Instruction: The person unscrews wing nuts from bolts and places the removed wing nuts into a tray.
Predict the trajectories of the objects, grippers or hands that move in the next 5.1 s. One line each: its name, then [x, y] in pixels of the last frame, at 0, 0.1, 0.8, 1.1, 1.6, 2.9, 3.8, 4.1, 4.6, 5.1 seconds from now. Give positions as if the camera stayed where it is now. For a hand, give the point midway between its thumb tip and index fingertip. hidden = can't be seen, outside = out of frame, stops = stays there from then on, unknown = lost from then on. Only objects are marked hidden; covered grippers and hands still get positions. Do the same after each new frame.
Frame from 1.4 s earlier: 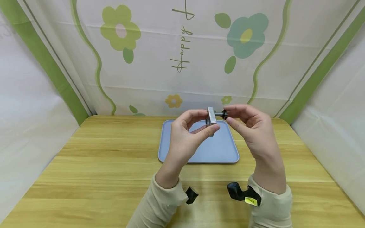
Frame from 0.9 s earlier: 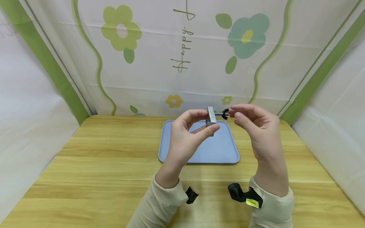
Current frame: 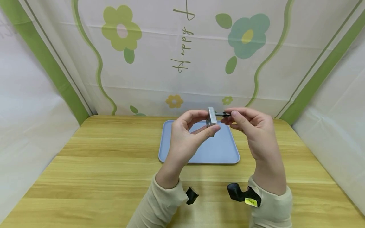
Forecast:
right hand: [229, 113] [228, 113] [227, 116] [240, 110] [235, 111] [233, 113] [232, 112] [229, 114] [228, 115] [240, 109]

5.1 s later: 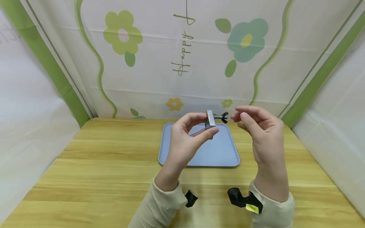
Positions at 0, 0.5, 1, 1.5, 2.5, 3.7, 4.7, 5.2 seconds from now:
right hand: [239, 111] [231, 114] [228, 116] [227, 117] [240, 114] [227, 117] [229, 115] [226, 118]

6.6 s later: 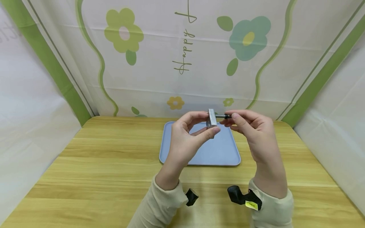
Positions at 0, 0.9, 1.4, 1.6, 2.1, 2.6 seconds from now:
right hand: [230, 115] [240, 111] [235, 112] [232, 114] [230, 116] [241, 112]

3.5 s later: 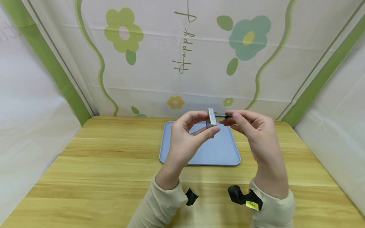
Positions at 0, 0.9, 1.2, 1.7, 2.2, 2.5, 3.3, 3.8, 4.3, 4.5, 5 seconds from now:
right hand: [229, 114] [241, 111] [240, 114] [233, 113] [230, 114] [233, 114] [235, 113] [231, 115] [232, 115] [240, 112] [238, 113]

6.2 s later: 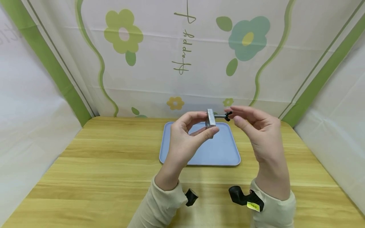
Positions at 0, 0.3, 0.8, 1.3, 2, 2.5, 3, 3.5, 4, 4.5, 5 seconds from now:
right hand: [234, 113] [246, 109] [237, 116] [232, 116] [238, 112] [237, 112] [231, 116] [231, 116] [230, 116] [246, 112] [237, 113]

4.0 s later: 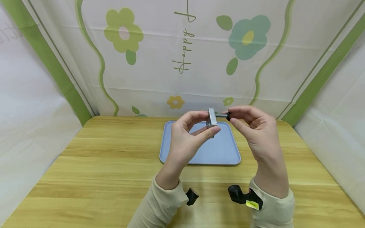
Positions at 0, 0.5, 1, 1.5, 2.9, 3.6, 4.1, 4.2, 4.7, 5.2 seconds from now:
right hand: [230, 115] [246, 111] [237, 112] [231, 114] [235, 113] [229, 114] [230, 114] [232, 112] [242, 109] [230, 113]

